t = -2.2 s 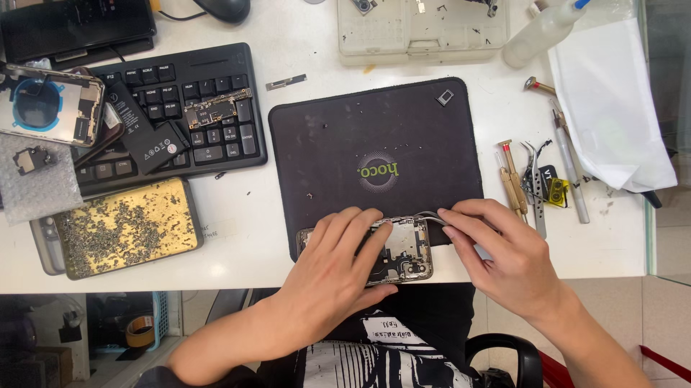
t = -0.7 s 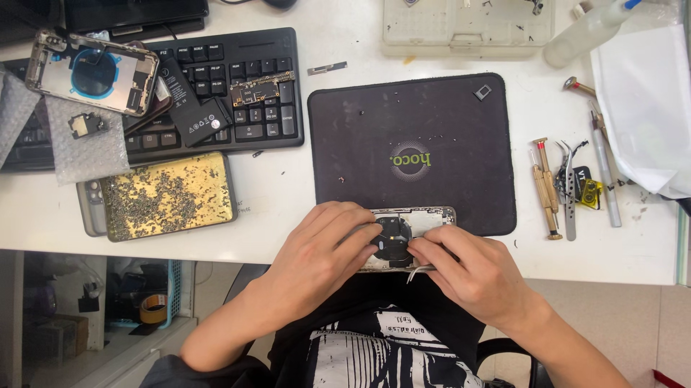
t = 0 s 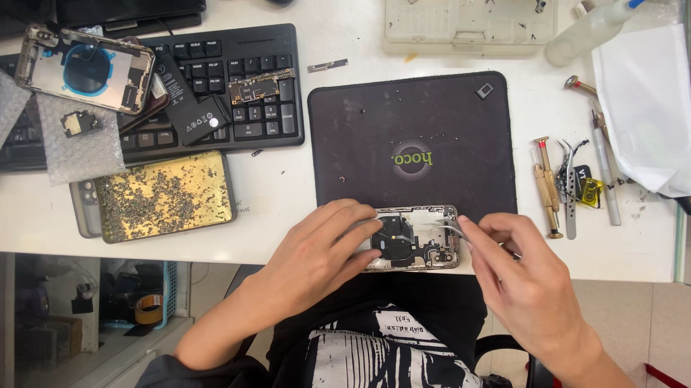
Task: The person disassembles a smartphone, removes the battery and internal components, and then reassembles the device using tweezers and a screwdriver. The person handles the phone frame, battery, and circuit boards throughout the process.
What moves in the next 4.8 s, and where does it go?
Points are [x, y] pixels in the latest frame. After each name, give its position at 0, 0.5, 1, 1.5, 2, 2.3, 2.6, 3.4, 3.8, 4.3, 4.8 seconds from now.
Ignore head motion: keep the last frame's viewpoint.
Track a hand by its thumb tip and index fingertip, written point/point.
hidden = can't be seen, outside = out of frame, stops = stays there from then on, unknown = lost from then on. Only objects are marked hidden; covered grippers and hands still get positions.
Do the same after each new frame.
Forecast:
curved metal tweezers: [471, 238] [449, 246] [451, 247] [438, 248] [437, 251] [439, 252] [439, 251] [439, 250] [440, 251] [444, 252] [452, 261]
left hand: [375, 256]/[376, 223] [376, 257]/[376, 225] [376, 259]/[377, 226] [381, 271]/[382, 221] [385, 265]/[378, 216] [386, 256]/[373, 214] [386, 249]/[364, 242] [383, 236]/[375, 241] stops
right hand: [472, 247]/[461, 216] [451, 257]/[442, 234] [450, 258]/[442, 236] [436, 257]/[426, 236] [439, 260]/[428, 239] [437, 260]/[428, 239] [438, 260]/[429, 239] [438, 258]/[430, 240] [439, 261]/[430, 240] [448, 264]/[438, 244] [460, 279]/[453, 256]

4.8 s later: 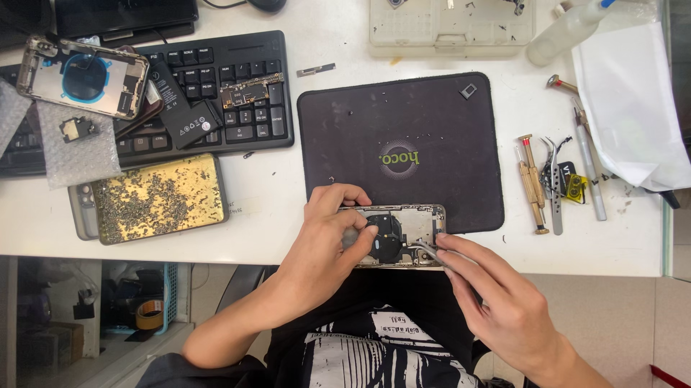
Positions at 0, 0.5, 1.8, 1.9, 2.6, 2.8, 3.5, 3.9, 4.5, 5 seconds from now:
curved metal tweezers: [441, 258] [443, 259] [459, 214] [456, 214] [449, 218] [440, 225] [407, 208] [406, 220] stops
left hand: [375, 233]/[367, 238] [376, 231]/[369, 236] [371, 237]/[359, 240] [372, 233]/[359, 238] [374, 265]/[364, 248] [381, 265]/[372, 248] [366, 277]/[351, 263] [363, 265]/[348, 257] stops
right hand: [448, 276]/[441, 252] [450, 281]/[442, 258] [450, 222]/[452, 196] [447, 220]/[447, 199] [441, 224]/[439, 197] [423, 228]/[418, 197] [402, 219]/[392, 197] [405, 225]/[397, 212] stops

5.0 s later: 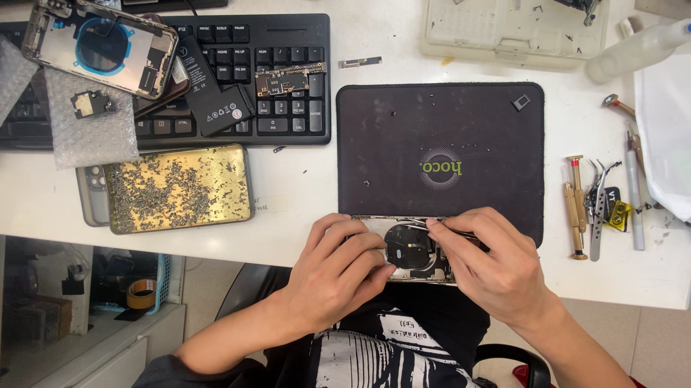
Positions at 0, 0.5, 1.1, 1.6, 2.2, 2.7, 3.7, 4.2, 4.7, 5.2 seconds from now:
curved metal tweezers: [441, 230] [442, 234] [447, 232] [437, 232] [434, 233] [435, 236] [475, 236] [487, 235] [473, 232] [505, 231]
left hand: [391, 270]/[380, 261] [390, 270]/[380, 261] [390, 272]/[381, 261] [388, 271]/[379, 261] [388, 274]/[376, 265] [389, 272]/[380, 257] [391, 233]/[397, 217] [397, 235]/[399, 228] [395, 233]/[397, 226] [435, 263]/[439, 212]
right hand: [436, 234]/[431, 220] [443, 246]/[439, 230] [444, 242]/[441, 226] [435, 243]/[429, 227] [432, 244]/[427, 229] [431, 248]/[428, 233] [469, 243]/[473, 230] [470, 238]/[474, 214] [453, 231]/[447, 209] [493, 237]/[500, 204]

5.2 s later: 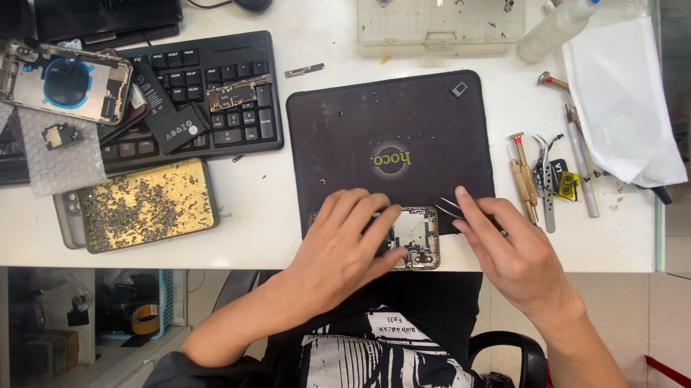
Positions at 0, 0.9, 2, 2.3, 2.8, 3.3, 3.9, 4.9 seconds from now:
curved metal tweezers: [469, 219] [458, 219] [458, 219] [453, 217] [446, 217] [444, 224] [465, 227] [435, 246]
left hand: [400, 256]/[395, 206] [416, 281]/[404, 214] [414, 281]/[402, 216] [415, 280]/[402, 216] [413, 280]/[403, 223] [406, 275]/[394, 210] [362, 242]/[355, 213] [353, 257]/[347, 226]
right hand: [459, 226]/[458, 193] [459, 226]/[447, 213] [459, 228]/[446, 213] [459, 227]/[445, 212] [457, 225]/[445, 212] [459, 230]/[453, 223] [462, 229]/[458, 222] [424, 261]/[416, 235]

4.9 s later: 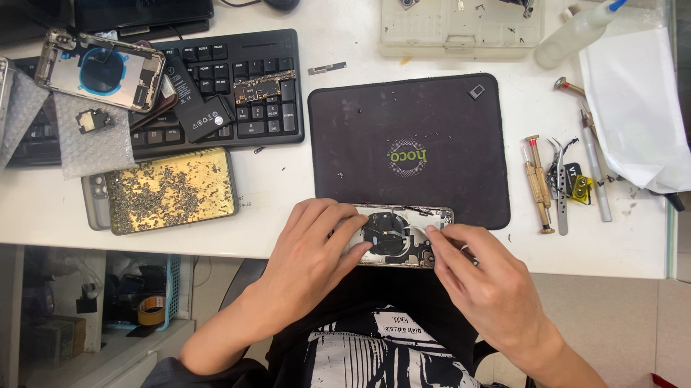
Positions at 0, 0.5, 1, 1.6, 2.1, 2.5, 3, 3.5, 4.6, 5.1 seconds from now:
curved metal tweezers: [446, 242] [436, 240] [433, 242] [496, 249] [496, 238] [424, 223] [413, 218] [414, 214] [508, 181] [508, 197]
black wireless charging coil with flex cable: [385, 234] [384, 234] [387, 237] [410, 231] [404, 230] [389, 219] [375, 221] [375, 226] [426, 213] [439, 216]
left hand: [366, 249]/[361, 219] [368, 251]/[363, 216] [382, 262]/[372, 217] [383, 229]/[391, 214] [380, 250]/[387, 227] [374, 231]/[376, 218] [371, 236]/[364, 202] [372, 277]/[355, 188] [414, 233]/[418, 188] [458, 197]/[458, 168]
right hand: [435, 258]/[428, 231] [430, 253]/[423, 229] [429, 244]/[424, 224] [484, 244]/[486, 225] [482, 236]/[482, 210] [395, 228]/[398, 194] [392, 216]/[384, 201] [401, 213]/[387, 198] [483, 185]/[477, 163] [485, 190]/[486, 176]

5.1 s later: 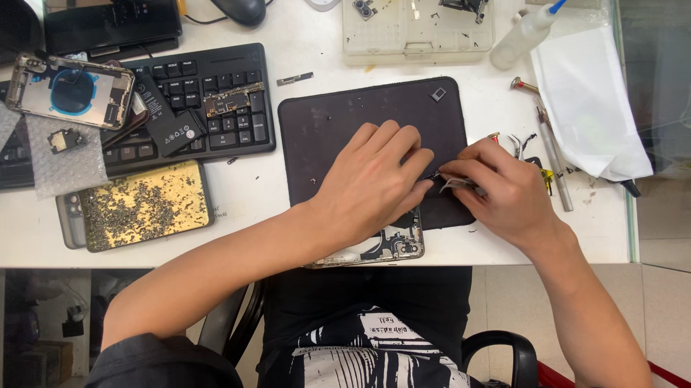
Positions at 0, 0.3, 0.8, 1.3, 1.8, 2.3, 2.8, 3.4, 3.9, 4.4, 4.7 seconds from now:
curved metal tweezers: [471, 188] [474, 203] [480, 214] [479, 219] [474, 223] [465, 230] [459, 231] [453, 234] [457, 229] [440, 243] [470, 221]
black wireless charging coil with flex cable: [408, 210] [426, 190] [412, 200] [399, 196] stops
left hand: [422, 190]/[419, 162] [433, 199]/[431, 181] [432, 202]/[433, 190] [423, 227]/[418, 216] [421, 202]/[423, 199] [421, 204]/[421, 200] [419, 204]/[416, 203] [417, 203]/[411, 207] stops
right hand: [451, 183]/[449, 169] [451, 185]/[453, 176] [443, 200]/[447, 190] [437, 201]/[441, 190] [438, 204]/[441, 192] [430, 210]/[435, 199] [426, 206]/[432, 198] [428, 206]/[431, 196] [425, 203]/[430, 195] [424, 210]/[430, 200] [431, 203]/[436, 196]

